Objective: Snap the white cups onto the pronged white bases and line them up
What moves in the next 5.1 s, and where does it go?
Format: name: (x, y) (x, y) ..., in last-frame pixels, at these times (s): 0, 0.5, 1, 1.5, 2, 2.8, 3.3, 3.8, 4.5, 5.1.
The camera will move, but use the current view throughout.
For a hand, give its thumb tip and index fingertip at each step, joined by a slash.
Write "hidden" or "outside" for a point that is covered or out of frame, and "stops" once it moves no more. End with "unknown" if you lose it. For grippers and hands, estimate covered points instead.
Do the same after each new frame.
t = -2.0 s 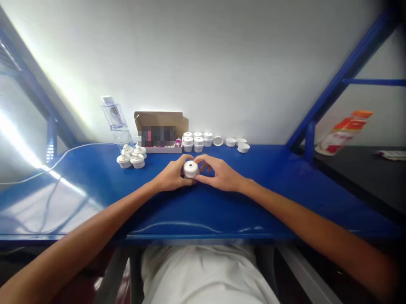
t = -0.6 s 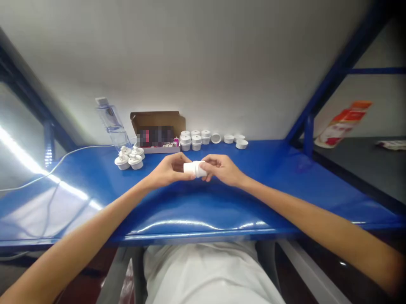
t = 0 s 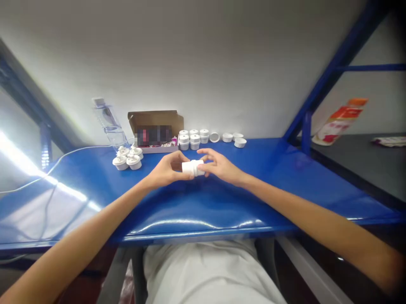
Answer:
white cup: (200, 168) (201, 169) (212, 147) (206, 139) stops
pronged white base: (188, 168) (190, 169) (210, 155) (206, 146) stops
white cup: (214, 137) (214, 137) (214, 137) (215, 136) (217, 153) (209, 169) (203, 169) (202, 167) stops
pronged white base: (134, 162) (134, 162) (134, 162) (134, 162) (136, 164) (188, 172) (188, 170) stops
left hand: (194, 179)/(188, 165) (195, 179)/(188, 166) (193, 178)/(190, 172) (183, 171)/(182, 167) (146, 157)/(141, 154) (190, 180)/(190, 167) (192, 178)/(193, 164) (195, 173)/(194, 164) (195, 172)/(193, 156) (191, 160)/(191, 166)
right hand: (198, 166)/(197, 152) (199, 160)/(198, 164) (208, 153)/(211, 142) (217, 147)/(212, 137) (220, 152)/(217, 147) (208, 178)/(199, 163) (203, 177)/(196, 162) (200, 175)/(198, 163) (196, 172)/(194, 167) (194, 178)/(193, 163)

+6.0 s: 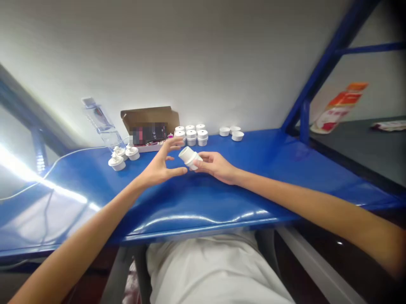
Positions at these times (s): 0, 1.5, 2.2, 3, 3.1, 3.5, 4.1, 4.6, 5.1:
white cup: (196, 162) (199, 157) (195, 161) (198, 159) (198, 160) (198, 160) (197, 160) (200, 161) (203, 155)
left hand: (189, 167)/(184, 145) (189, 164)/(188, 159) (178, 147)/(178, 166) (191, 160)/(189, 158) (191, 161)/(189, 158) (185, 153)/(185, 163) (186, 153)/(187, 163) (192, 172)/(192, 160) (195, 173)/(191, 149)
right hand: (194, 165)/(189, 161) (195, 169)/(191, 158) (197, 167)/(190, 156) (194, 172)/(192, 156) (194, 172)/(192, 157) (198, 168)/(191, 153) (199, 168)/(191, 155) (197, 164)/(197, 167) (201, 153)/(206, 161)

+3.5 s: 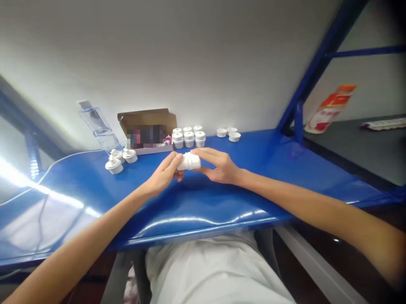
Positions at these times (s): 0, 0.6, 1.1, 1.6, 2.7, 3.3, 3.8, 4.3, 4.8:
white cup: (196, 161) (195, 162) (198, 163) (200, 156) (207, 128) stops
pronged white base: (184, 162) (183, 163) (185, 165) (190, 158) (207, 135) stops
white cup: (221, 133) (221, 133) (221, 133) (221, 133) (221, 133) (212, 137) (207, 147) (187, 163) (189, 161)
pronged white base: (130, 155) (130, 155) (130, 155) (130, 155) (130, 155) (141, 158) (168, 166) (182, 169) (177, 161)
left hand: (183, 155)/(183, 165) (184, 155)/(185, 165) (191, 173)/(190, 162) (194, 175)/(189, 150) (170, 163)/(169, 158) (149, 154)/(148, 151) (178, 171)/(176, 155) (189, 178)/(184, 158) (183, 168)/(179, 157)
right hand: (197, 170)/(189, 154) (197, 170)/(189, 157) (195, 165)/(196, 168) (199, 155)/(204, 162) (213, 146)/(209, 137) (215, 142)/(215, 137) (205, 149)/(204, 141) (189, 172)/(182, 159) (190, 170)/(187, 156)

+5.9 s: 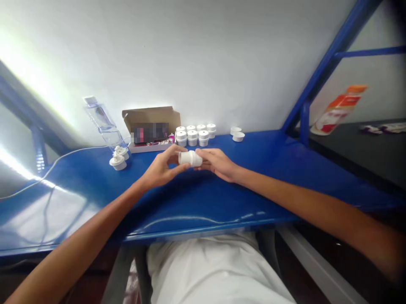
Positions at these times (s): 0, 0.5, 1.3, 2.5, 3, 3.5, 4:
white cup: (197, 159) (205, 154) (216, 132) stops
pronged white base: (185, 159) (198, 161) (215, 139) stops
white cup: (239, 137) (239, 137) hidden (196, 157) (194, 158) (194, 159) (196, 161)
pronged white base: (118, 163) (118, 163) hidden (173, 167) (185, 163) stops
left hand: (190, 166)/(188, 156) (191, 170)/(196, 160) (143, 150)/(135, 145) (179, 175)/(179, 155) (192, 173)/(183, 156) (188, 169)/(185, 158) (191, 172)/(186, 159)
right hand: (195, 152)/(192, 158) (201, 147)/(202, 150) (225, 140)/(223, 137) (198, 165)/(193, 151) (195, 167)/(188, 154) (197, 170)/(193, 155) (193, 164)/(193, 153)

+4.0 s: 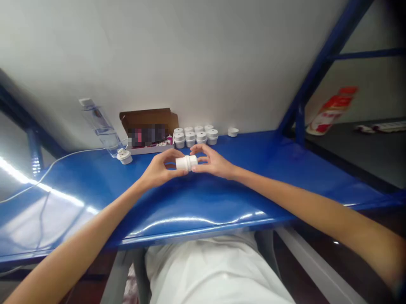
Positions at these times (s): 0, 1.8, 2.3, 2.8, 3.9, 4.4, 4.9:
white cup: (193, 163) (220, 126) stops
pronged white base: (182, 164) (220, 134) stops
white cup: (233, 132) hidden (227, 137) (190, 161) (192, 161) (192, 164) (196, 163)
pronged white base: (125, 157) (128, 151) (175, 162) (188, 170) (181, 162) (181, 163) (185, 162)
left hand: (189, 174)/(184, 161) (135, 154)/(129, 150) (174, 167)/(173, 152) (192, 178)/(190, 157) (186, 166)/(186, 158) (186, 161)/(185, 164) (191, 167)/(187, 161)
right hand: (191, 166)/(191, 155) (225, 141)/(222, 132) (224, 141)/(225, 138) (188, 162)/(182, 155) (190, 166)/(190, 157) (190, 175)/(189, 158) (190, 158)/(191, 163)

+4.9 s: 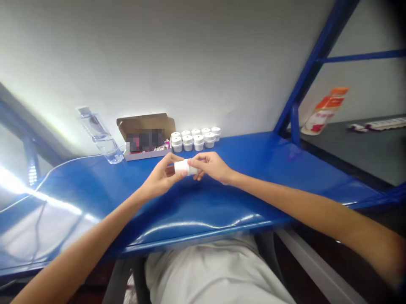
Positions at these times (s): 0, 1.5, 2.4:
white cup: (193, 167) (217, 135) (219, 135)
pronged white base: (181, 168) (216, 143) hidden
left hand: (188, 172)/(184, 166) (183, 178)/(182, 178) (182, 179)/(182, 179)
right hand: (187, 163)/(189, 167) (221, 141)/(221, 131) (205, 152)/(200, 142)

